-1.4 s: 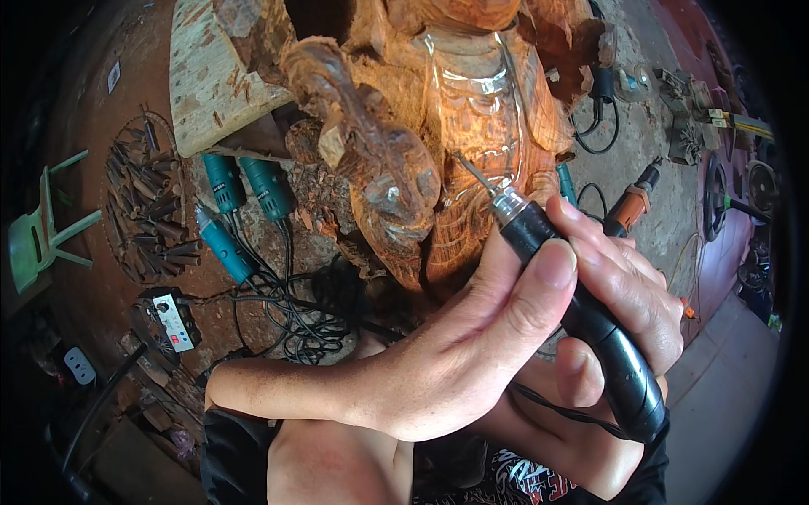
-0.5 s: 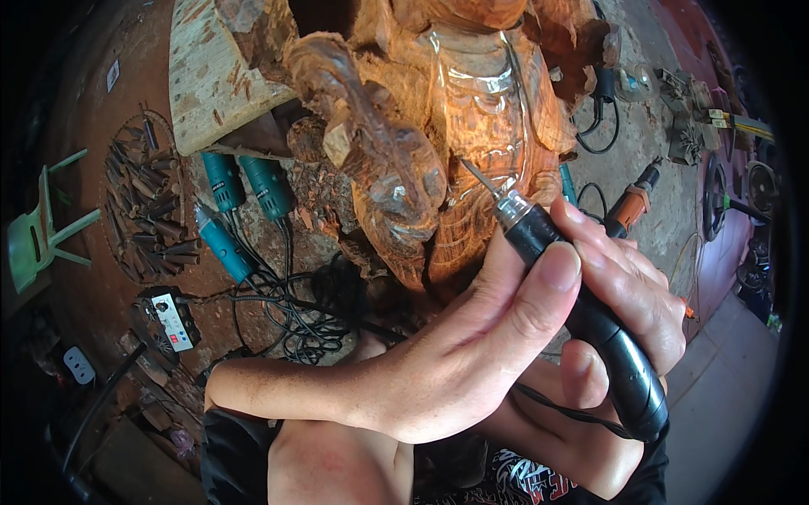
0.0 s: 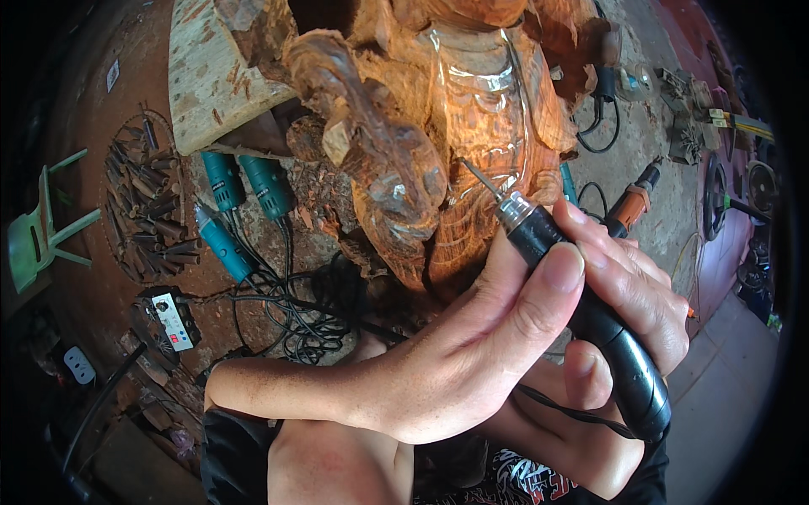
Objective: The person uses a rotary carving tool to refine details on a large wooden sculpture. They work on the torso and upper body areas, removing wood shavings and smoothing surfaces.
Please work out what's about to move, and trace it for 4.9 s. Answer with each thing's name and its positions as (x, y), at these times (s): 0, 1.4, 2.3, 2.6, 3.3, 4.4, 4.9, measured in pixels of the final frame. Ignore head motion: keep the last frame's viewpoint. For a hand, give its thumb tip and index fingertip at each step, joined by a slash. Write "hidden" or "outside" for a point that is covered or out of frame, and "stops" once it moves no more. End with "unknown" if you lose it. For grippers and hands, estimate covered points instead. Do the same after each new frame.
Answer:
left hand: (561, 272)/(615, 220) (571, 278)/(620, 231) (570, 275)/(606, 220) (569, 277)/(609, 227) (571, 282)/(607, 225) (553, 250)/(596, 227) (553, 243)/(601, 229)
right hand: (569, 394)/(580, 252) (578, 398)/(586, 260) (577, 381)/(600, 253) (572, 387)/(597, 253) (583, 392)/(591, 261) (572, 402)/(588, 247) (578, 400)/(590, 250)

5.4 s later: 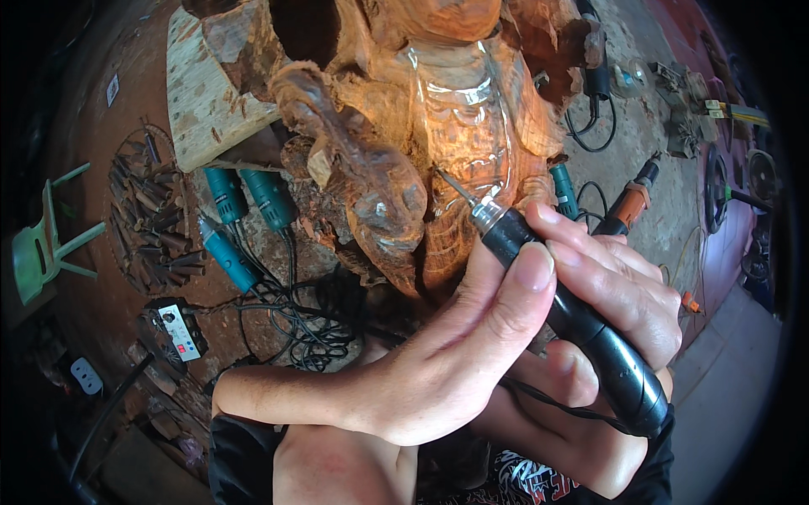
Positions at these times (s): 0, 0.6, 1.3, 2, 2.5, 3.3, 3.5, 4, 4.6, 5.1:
black rotary carving tool: (570, 312) (573, 313) (578, 318) (574, 317) (578, 317) (580, 318) (587, 324) stops
left hand: (522, 247)/(573, 229) (525, 249)/(579, 229) (526, 250)/(589, 226) (518, 248)/(580, 223) (532, 252)/(588, 228) (538, 264)/(582, 230) (554, 279)/(587, 224) (564, 269)/(596, 219) (551, 271)/(567, 205) (544, 253)/(583, 227)
right hand: (544, 401)/(557, 245) (552, 401)/(562, 251) (554, 403)/(567, 251) (552, 401)/(557, 251) (553, 403)/(562, 251) (558, 408)/(570, 255) (569, 406)/(580, 267) (573, 402)/(592, 257) (570, 390)/(580, 256) (568, 399)/(579, 253)

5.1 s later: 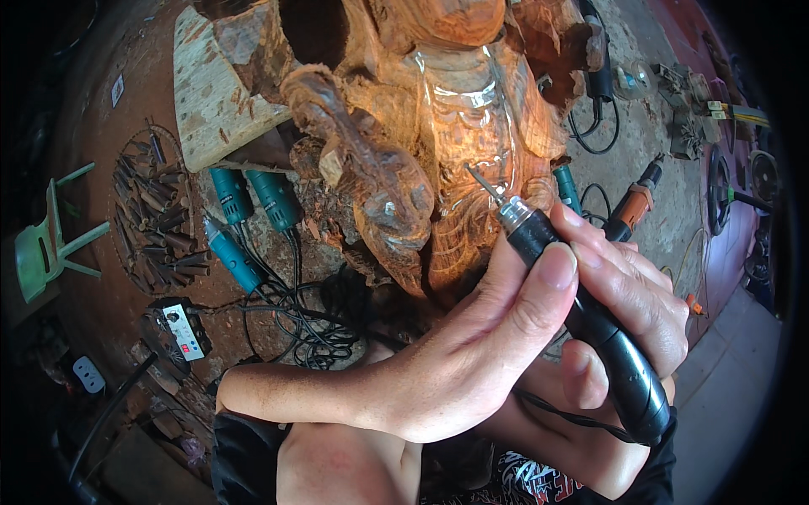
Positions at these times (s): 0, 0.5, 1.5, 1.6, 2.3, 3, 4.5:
left hand: (543, 252)/(582, 227) (542, 261)/(580, 223) (552, 298)/(593, 225) (556, 293)/(599, 226) (562, 287)/(592, 222) (564, 283)/(593, 226) (571, 279)/(609, 225)
right hand: (569, 395)/(578, 251) (567, 394)/(578, 252) (578, 399)/(582, 276) (582, 398)/(585, 275) (570, 401)/(586, 265) stops

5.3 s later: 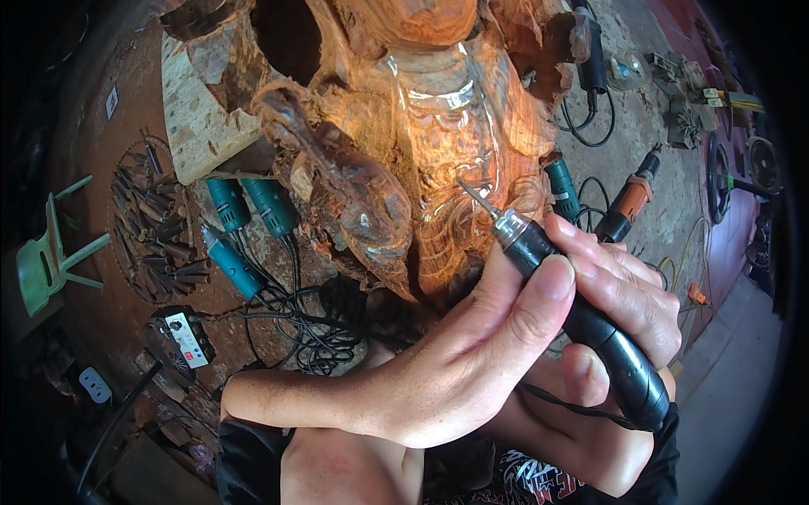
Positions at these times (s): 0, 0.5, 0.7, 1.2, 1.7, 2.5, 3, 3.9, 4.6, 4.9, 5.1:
left hand: (556, 283)/(606, 224) (557, 283)/(607, 228) (555, 283)/(602, 227) (550, 271)/(585, 210) (554, 267)/(598, 220) (563, 271)/(618, 239) (559, 252)/(595, 231) (575, 264)/(609, 233) (567, 268)/(613, 230) (566, 266)/(599, 234) (559, 269)/(592, 233)

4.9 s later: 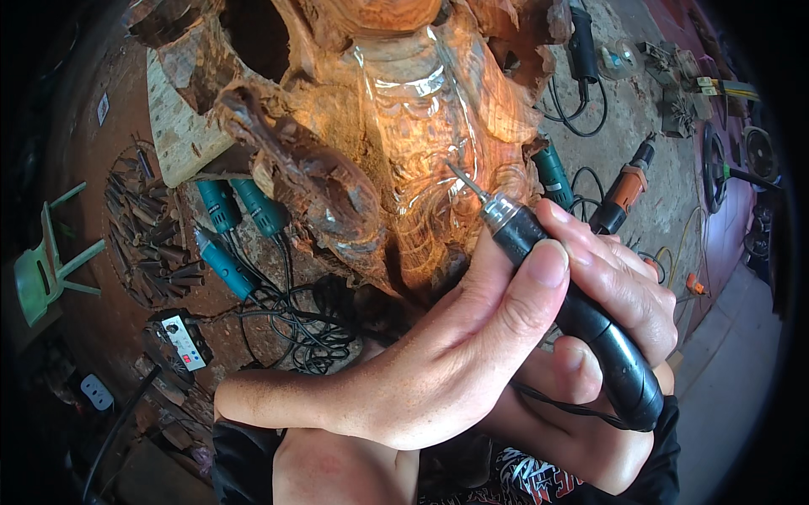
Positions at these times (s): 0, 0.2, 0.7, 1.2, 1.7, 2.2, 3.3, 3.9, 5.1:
black rotary carving tool: (575, 311) (574, 313) (578, 314) (570, 307) (571, 309) (566, 308) (609, 308) (586, 299) (589, 298)
left hand: (547, 256)/(587, 222) (540, 260)/(578, 222) (544, 269)/(586, 221) (535, 252)/(612, 235) (544, 262)/(606, 230) (532, 272)/(592, 226) (576, 253)/(600, 219) (533, 251)/(548, 202) (538, 227)/(581, 214)
right hand: (571, 392)/(571, 252) (569, 396)/(568, 256) (566, 396)/(572, 255) (563, 398)/(569, 247) (566, 396)/(570, 252) (566, 391)/(568, 251) (603, 394)/(603, 250) (583, 374)/(576, 252) (589, 368)/(574, 239)

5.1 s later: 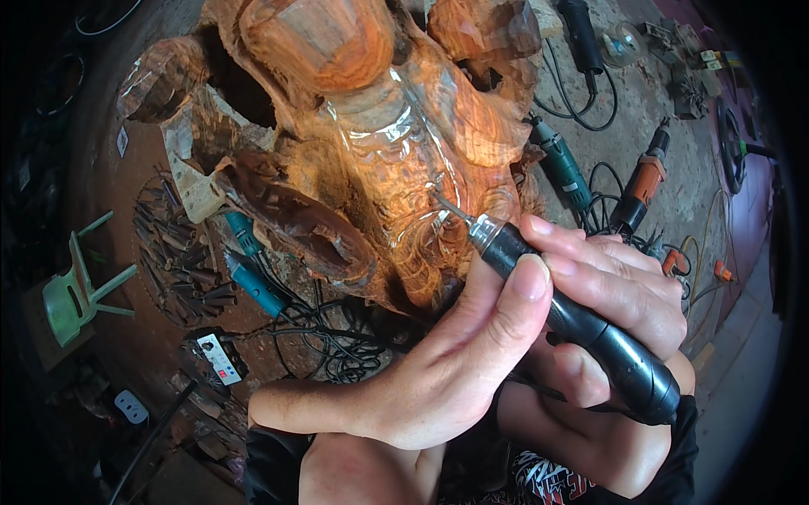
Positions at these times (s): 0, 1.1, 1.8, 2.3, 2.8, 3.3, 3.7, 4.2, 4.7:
left hand: (517, 253)/(577, 226) (514, 242)/(581, 220) (525, 247)/(585, 225) (526, 248)/(580, 226) (534, 260)/(578, 235) (533, 271)/(573, 238) (532, 269)/(574, 238) (534, 277)/(573, 237) (542, 289)/(591, 231)

